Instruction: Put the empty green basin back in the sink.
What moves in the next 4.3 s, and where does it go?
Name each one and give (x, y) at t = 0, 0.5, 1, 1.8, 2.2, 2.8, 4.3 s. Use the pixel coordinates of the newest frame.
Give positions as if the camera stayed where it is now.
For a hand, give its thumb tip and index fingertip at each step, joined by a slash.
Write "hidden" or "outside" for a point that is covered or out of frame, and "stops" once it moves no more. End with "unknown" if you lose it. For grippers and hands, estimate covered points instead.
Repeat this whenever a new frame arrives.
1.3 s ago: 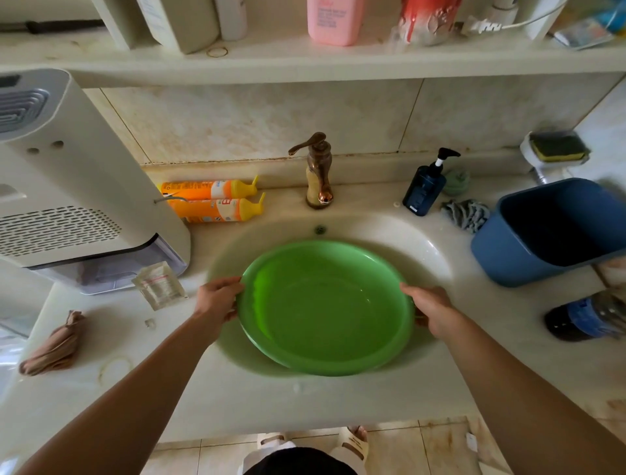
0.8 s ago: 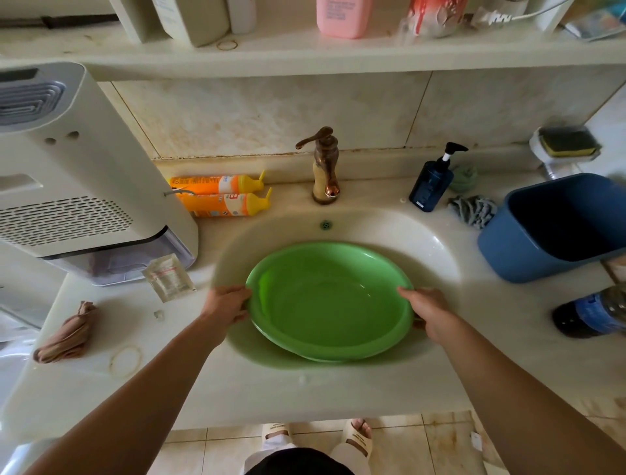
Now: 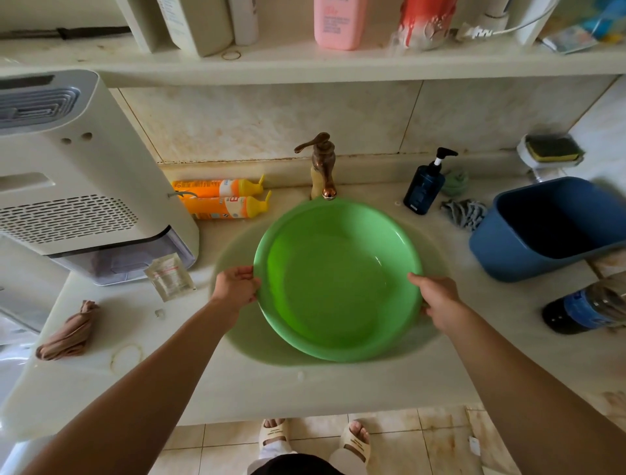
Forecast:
left hand: (258, 282)/(256, 271) (256, 291)/(253, 281) (256, 292)/(254, 281) (259, 287)/(258, 271) (256, 289)/(257, 272) (257, 292)/(255, 276) (246, 290)/(239, 281)
right hand: (404, 276)/(411, 281) (398, 280)/(402, 283) (397, 285)/(397, 285) (402, 290)/(409, 278) (398, 289)/(402, 275) (398, 292)/(398, 280) (397, 284)/(409, 281)

